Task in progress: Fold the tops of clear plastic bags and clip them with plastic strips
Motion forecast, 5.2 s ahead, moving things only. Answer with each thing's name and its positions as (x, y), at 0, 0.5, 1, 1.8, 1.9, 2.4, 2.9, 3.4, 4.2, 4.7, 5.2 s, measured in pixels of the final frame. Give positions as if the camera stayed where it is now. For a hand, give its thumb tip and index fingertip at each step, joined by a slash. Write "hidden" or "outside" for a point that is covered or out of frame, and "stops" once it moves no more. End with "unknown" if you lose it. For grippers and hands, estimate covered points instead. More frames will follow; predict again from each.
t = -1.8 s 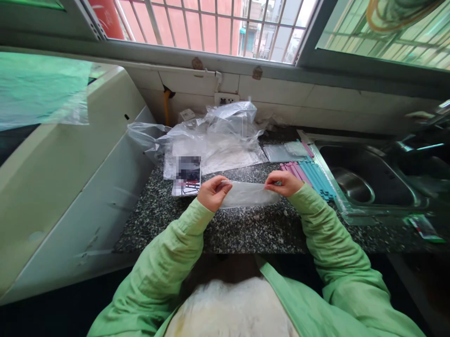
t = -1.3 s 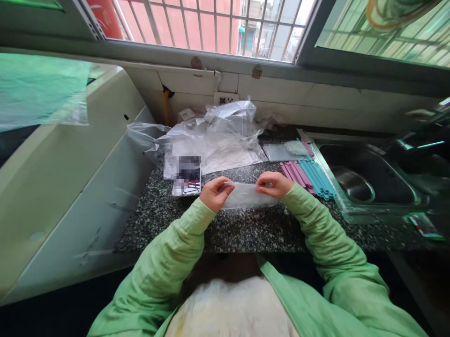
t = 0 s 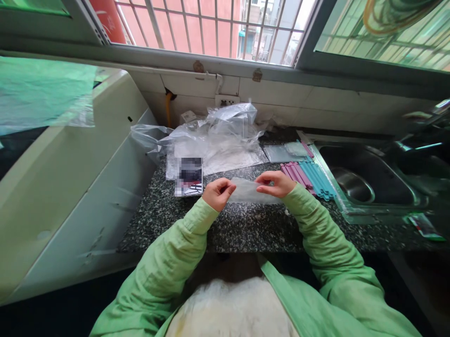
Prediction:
small clear plastic bag with pale contents: (247, 191) (248, 193) (250, 193) (251, 196) (251, 196) (252, 196) (251, 197) (249, 199) (245, 201) (239, 193) (239, 196)
left hand: (237, 186)/(230, 193) (236, 186)/(230, 194) (238, 187)/(232, 194) (239, 188)/(234, 195) (239, 188)/(234, 195) (240, 188)/(235, 195) (242, 189)/(235, 196) (243, 190)/(235, 192) (238, 184)/(236, 191) (234, 180)/(231, 185) (235, 180)/(233, 184)
right hand: (256, 189)/(257, 187) (256, 189)/(262, 192) (260, 189)/(265, 192) (254, 190)/(259, 193) (254, 190)/(260, 193) (255, 189)/(260, 193) (250, 187)/(252, 190) (250, 190)/(253, 193) (246, 191)/(249, 194) (237, 186)/(241, 187) (240, 185)/(245, 190)

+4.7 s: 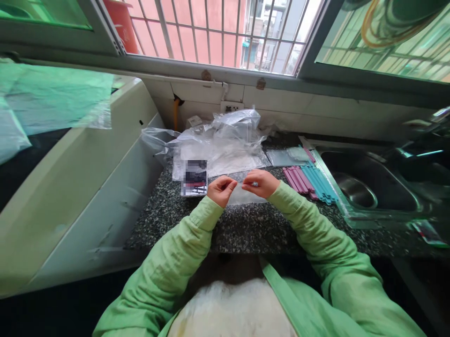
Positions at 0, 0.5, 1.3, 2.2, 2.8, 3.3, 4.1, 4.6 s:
small clear plastic bag with pale contents: (243, 195) (243, 197) (247, 191) (247, 188) (250, 181) (248, 189) (246, 204) (246, 202)
left hand: (238, 181)/(235, 187) (239, 182)/(237, 186) (238, 181)/(234, 189) (238, 175)/(234, 183) (235, 167)/(235, 172) (238, 169)/(236, 176) (249, 175)/(241, 185) (251, 177)/(243, 187)
right hand: (241, 188)/(244, 189) (244, 187)/(248, 192) (248, 178)/(251, 183) (245, 173)/(248, 178) (253, 167)/(256, 172) (252, 166)/(256, 171) (248, 173)/(254, 176) (250, 168)/(256, 172)

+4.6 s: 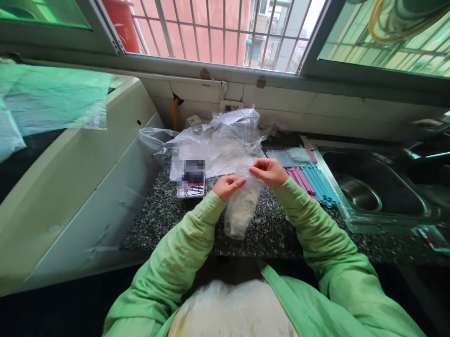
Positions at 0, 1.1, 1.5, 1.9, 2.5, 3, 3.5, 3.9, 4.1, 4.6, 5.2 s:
small clear plastic bag with pale contents: (242, 204) (244, 201) (245, 207) (248, 201) (249, 197) (251, 194) (254, 194) (254, 194) (257, 190) (259, 189) (261, 186)
left hand: (248, 179)/(240, 189) (251, 182)/(244, 191) (256, 188)/(247, 196) (255, 188)/(248, 195) (254, 186)/(249, 195) (255, 187)/(247, 196) (256, 189)/(249, 197) (256, 188)/(249, 197) (255, 186)/(247, 198) (256, 191)/(248, 199) (257, 189)/(242, 198)
right hand: (247, 169)/(253, 174) (256, 170)/(252, 165) (248, 176)/(252, 179) (253, 168)/(259, 172) (255, 165)/(260, 168) (256, 165)/(263, 170) (260, 160)/(264, 164) (260, 159)/(263, 164) (264, 157)/(266, 161) (268, 154)/(270, 159) (271, 153)/(273, 157)

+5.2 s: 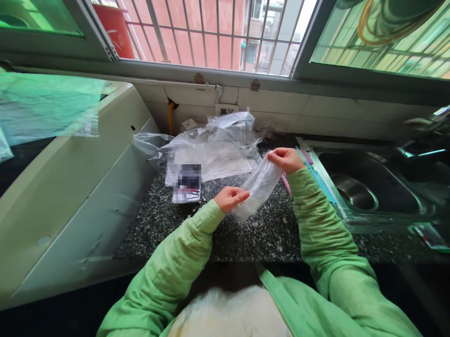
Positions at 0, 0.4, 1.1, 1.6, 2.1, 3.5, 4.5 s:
small clear plastic bag with pale contents: (257, 189) (259, 188) (261, 186) (260, 189) (257, 193) (249, 204) (238, 214)
left hand: (252, 193)/(239, 202) (254, 196)/(242, 204) (256, 202)/(240, 206) (255, 203)/(239, 206) (255, 203)/(242, 206) (255, 205)/(237, 205) (250, 192)/(241, 197)
right hand: (266, 155)/(268, 159) (267, 154)/(270, 158) (269, 153)/(272, 157) (268, 154)/(271, 158) (264, 157)/(267, 161) (251, 169)/(256, 172) (239, 178)/(246, 182)

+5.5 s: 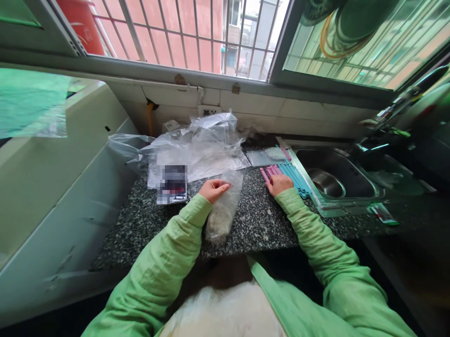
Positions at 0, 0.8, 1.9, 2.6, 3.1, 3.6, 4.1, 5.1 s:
small clear plastic bag with pale contents: (224, 209) (224, 209) (222, 215) (223, 217) (224, 218) (224, 219) (225, 217) (224, 215)
pink plastic sealing clip: (265, 177) (237, 177) (235, 187) (236, 188) (236, 188) (236, 188) (237, 186) (239, 182)
left hand: (234, 186)/(231, 187) (232, 184)/(230, 185) (228, 175)/(231, 191) (230, 179)/(231, 193) (231, 178)/(231, 194) (230, 178)/(230, 194) (231, 175)/(231, 191) (226, 175)/(226, 187)
right hand: (266, 183)/(271, 181) (243, 182)/(245, 183) (237, 193)/(242, 192) (240, 194)/(242, 195) (241, 195)/(243, 196) (241, 195)/(242, 194) (240, 194)/(243, 191) (245, 188)/(246, 184)

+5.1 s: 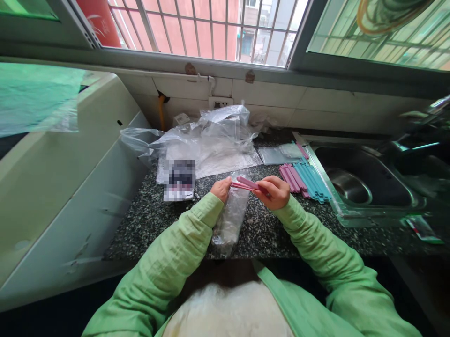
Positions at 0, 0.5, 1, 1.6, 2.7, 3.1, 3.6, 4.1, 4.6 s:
pink plastic sealing clip: (247, 185) (249, 185) (254, 183) (260, 181) (264, 179) (264, 179) (261, 182) (260, 183) (270, 173)
left hand: (235, 174)/(234, 186) (232, 172)/(232, 184) (228, 171)/(225, 184) (227, 172)/(226, 182) unknown
right hand: (255, 190)/(256, 185) (260, 186)/(261, 183) (263, 184)/(265, 183) (266, 184)/(267, 182) (268, 180)/(266, 177) (265, 181)/(262, 178) (259, 182)/(261, 182) (258, 185)/(258, 185) (266, 175)/(267, 174)

